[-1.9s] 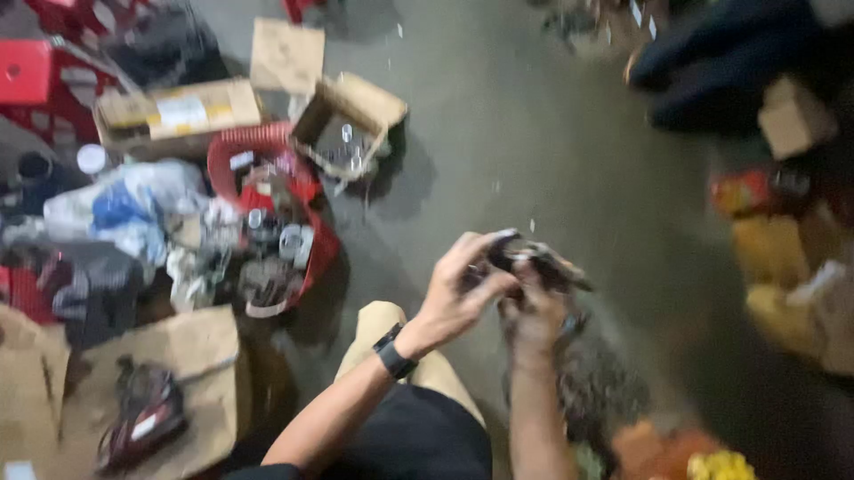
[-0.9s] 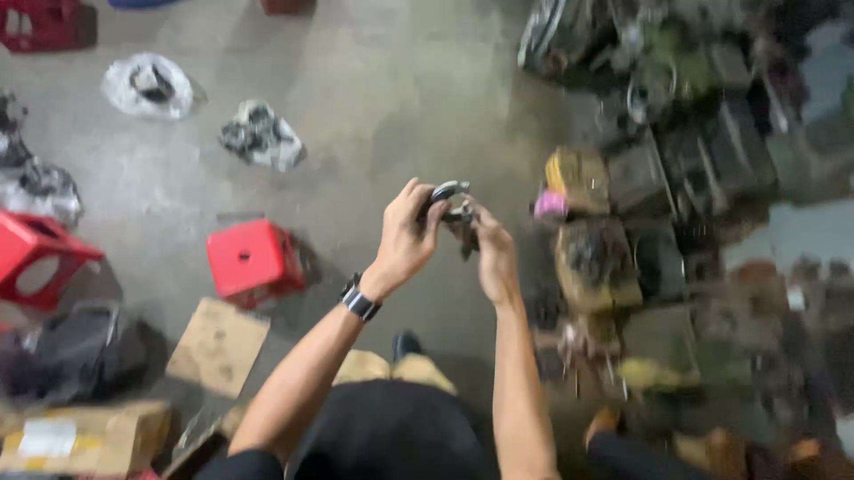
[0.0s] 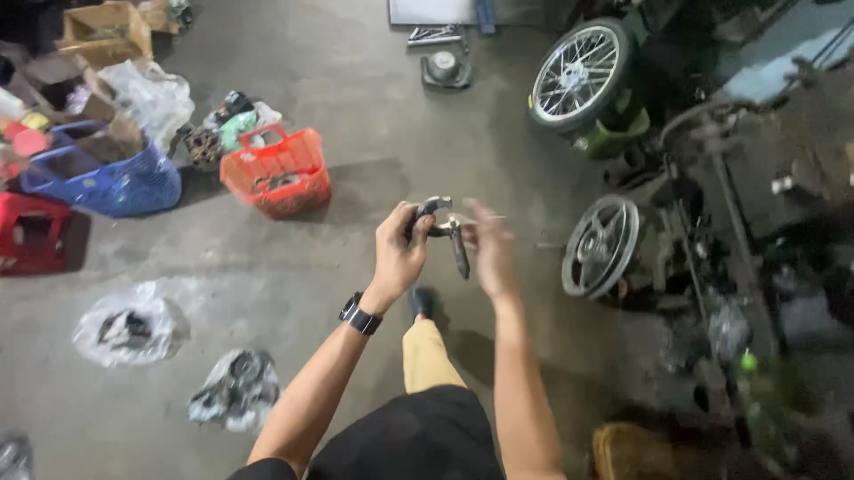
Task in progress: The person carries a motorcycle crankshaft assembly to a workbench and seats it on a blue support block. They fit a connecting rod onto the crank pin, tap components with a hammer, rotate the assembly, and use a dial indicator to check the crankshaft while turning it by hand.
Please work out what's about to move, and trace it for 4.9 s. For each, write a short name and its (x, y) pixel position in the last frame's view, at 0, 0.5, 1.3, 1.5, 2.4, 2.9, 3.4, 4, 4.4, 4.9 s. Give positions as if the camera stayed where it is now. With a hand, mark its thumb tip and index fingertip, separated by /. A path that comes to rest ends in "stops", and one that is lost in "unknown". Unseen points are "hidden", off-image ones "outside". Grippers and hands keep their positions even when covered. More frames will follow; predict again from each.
micrometer with C-shaped frame: (442, 225) (404, 164) (413, 32) outside (619, 102) (716, 149) hidden hidden hidden hidden
small steel piston pin: hidden hidden hidden hidden hidden hidden hidden (463, 35) (438, 22) (473, 24)
small clear plastic wrapper: hidden hidden hidden hidden hidden hidden hidden (457, 36) (432, 22) (427, 37)
left hand: (427, 217)/(423, 215) (389, 153)/(387, 154) (397, 22)/(396, 25) outside (480, 42)/(483, 49) unknown
right hand: (516, 221)/(483, 203) (484, 156)/(466, 158) (495, 37)/(487, 41) (460, 24)/(476, 18) (611, 106)/(619, 111) (703, 152)/(707, 161) (695, 190)/(698, 189) (464, 58)/(471, 43) (437, 25)/(440, 8) (472, 26)/(473, 25)

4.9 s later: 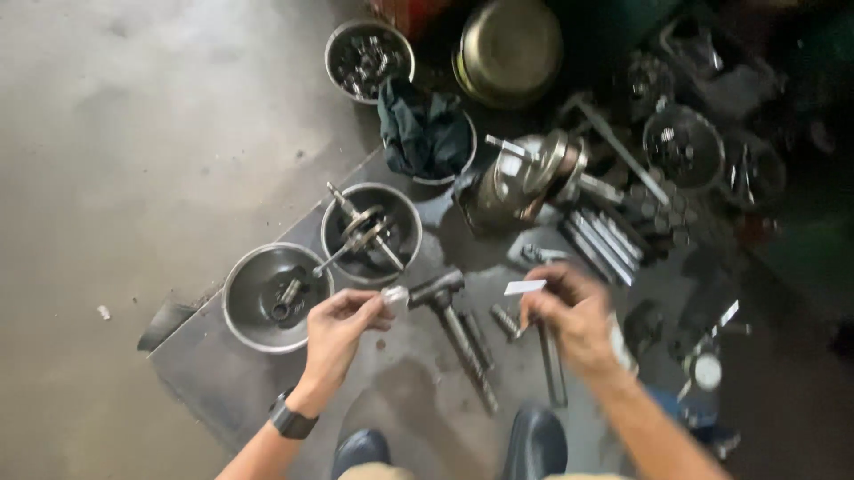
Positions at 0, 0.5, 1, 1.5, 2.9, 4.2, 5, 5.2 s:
small steel piston pin: (524, 287) (480, 319) (449, 341) (593, 216) (582, 149) (573, 124) (591, 131) (596, 132)
crankshaft with copper-coloured connecting rod: (554, 167) (554, 167) (554, 167) (561, 187) (553, 192) (535, 191) (531, 192) (526, 187)
left hand: (377, 300)/(384, 296) outside (464, 192)/(458, 175) (551, 182)/(562, 158) (565, 154)/(573, 137) (568, 149)/(554, 105) stops
right hand: (530, 299)/(525, 288) (411, 362)/(405, 360) (449, 341)/(447, 335) (594, 225)/(597, 215) (585, 154)/(590, 145) (587, 157)/(596, 133) (596, 134)/(599, 124) (604, 140)/(604, 134)

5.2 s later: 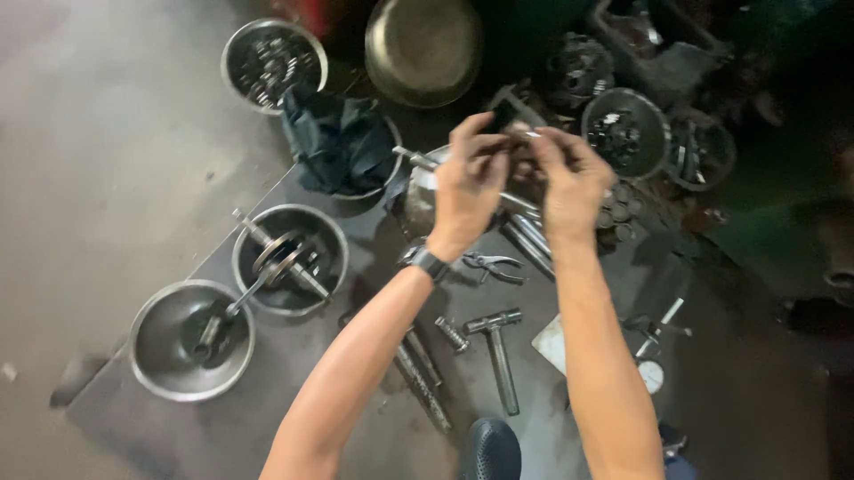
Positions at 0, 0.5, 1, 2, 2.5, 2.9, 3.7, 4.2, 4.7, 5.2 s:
crankshaft with copper-coloured connecting rod: (478, 184) (508, 175) (506, 163) (506, 163) (506, 163) (506, 163) (513, 182) (655, 456) outside (641, 441)
small steel hammer: (499, 349) (499, 349) (499, 349) (544, 337) (488, 307) (502, 320) stops
large steel hammer: (408, 369) (408, 369) (408, 369) (450, 332) (460, 312) (472, 320) (453, 325) stops
short stubby steel punch: (452, 335) (452, 335) (452, 335) (452, 335) (466, 312) (488, 315) stops
dark steel drift rod: (424, 357) (424, 357) (424, 357) (424, 357) (480, 337) stops
left hand: (503, 154)/(484, 116) (518, 170)/(527, 126) (364, 332)/(368, 311) (465, 388)/(476, 356) (471, 332)/(447, 301) (469, 333)/(460, 306) (490, 420)/(493, 405) (575, 456)/(577, 446) outside/(667, 463) (656, 437)/(654, 436)
right hand: (538, 141)/(538, 134) (596, 158)/(589, 165) (319, 274)/(284, 261) (530, 333)/(536, 333) (490, 324)/(496, 315) (535, 283)/(536, 277) (621, 187)/(623, 176) outside outside (789, 468)/(779, 462)

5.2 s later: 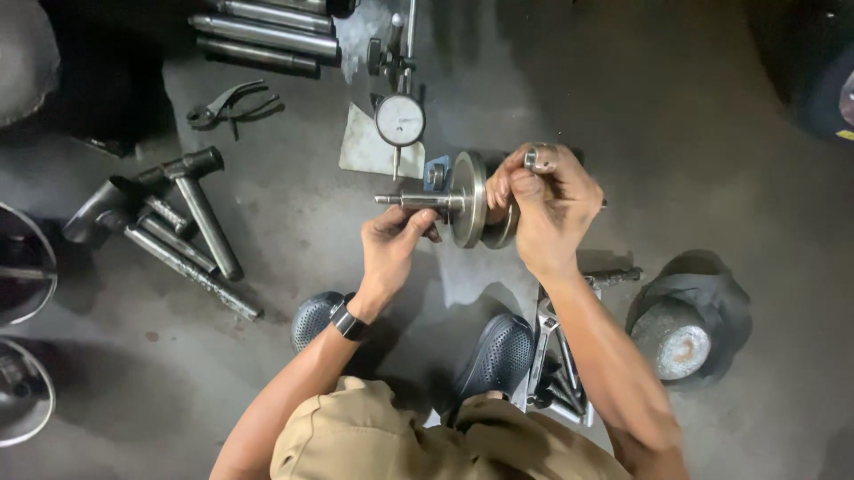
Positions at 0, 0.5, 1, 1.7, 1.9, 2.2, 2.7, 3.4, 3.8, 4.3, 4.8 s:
crankshaft with copper-coloured connecting rod: (483, 201) (460, 195) (450, 198) (436, 204) (432, 199) (425, 197) (437, 195) (442, 198) (447, 197) (440, 192) (434, 194)
blue support stand: (447, 177) (447, 177) (447, 177) (447, 177) (542, 186) (519, 192) (553, 191) (530, 195) (521, 194) (531, 191) (518, 191)
left hand: (429, 214)/(436, 211) (420, 203)/(425, 203) (427, 215)/(424, 199) (409, 209)/(414, 191) (408, 207)/(414, 191) (409, 206)/(417, 197) (418, 208)/(421, 193) (407, 203)/(411, 188) (408, 203)/(411, 187) (414, 209)/(407, 183) (419, 222)/(407, 197)
right hand: (517, 172)/(518, 167) (486, 178)/(484, 175) (587, 173)/(577, 174) (501, 212)/(486, 219) (491, 202)/(478, 207) (469, 201)/(465, 197) (523, 200)/(519, 188) (450, 212)/(458, 166) (454, 211)/(453, 176) (503, 188)/(506, 168) (520, 189)/(515, 200)

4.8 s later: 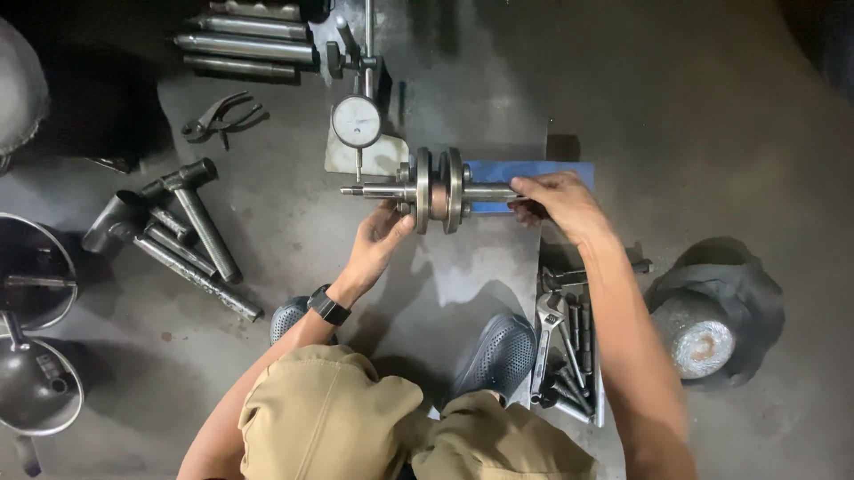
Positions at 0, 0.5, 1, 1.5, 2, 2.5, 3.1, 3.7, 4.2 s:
left hand: (408, 223)/(403, 197) (411, 223)/(400, 199) (413, 225)/(404, 200) (413, 225)/(402, 206) (410, 224)/(404, 203) (405, 205)/(410, 183) stops
right hand: (516, 182)/(513, 193) (523, 198)/(521, 181) (523, 205)/(527, 186) (531, 187)/(528, 190) (519, 224)/(529, 174) (448, 204)/(453, 170) (462, 213)/(464, 164) (461, 205)/(458, 163) (455, 204)/(456, 159)

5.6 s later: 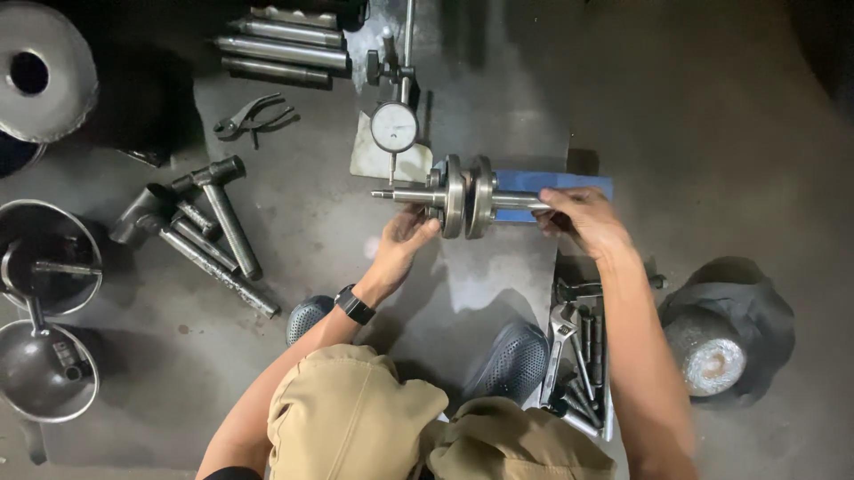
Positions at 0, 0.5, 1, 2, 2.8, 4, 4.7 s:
right hand: (544, 193)/(540, 200) (539, 217)/(541, 186) (550, 194)/(544, 201) (552, 188)/(544, 192) (505, 217)/(518, 183) (540, 199)/(539, 165) (505, 197)/(519, 191)

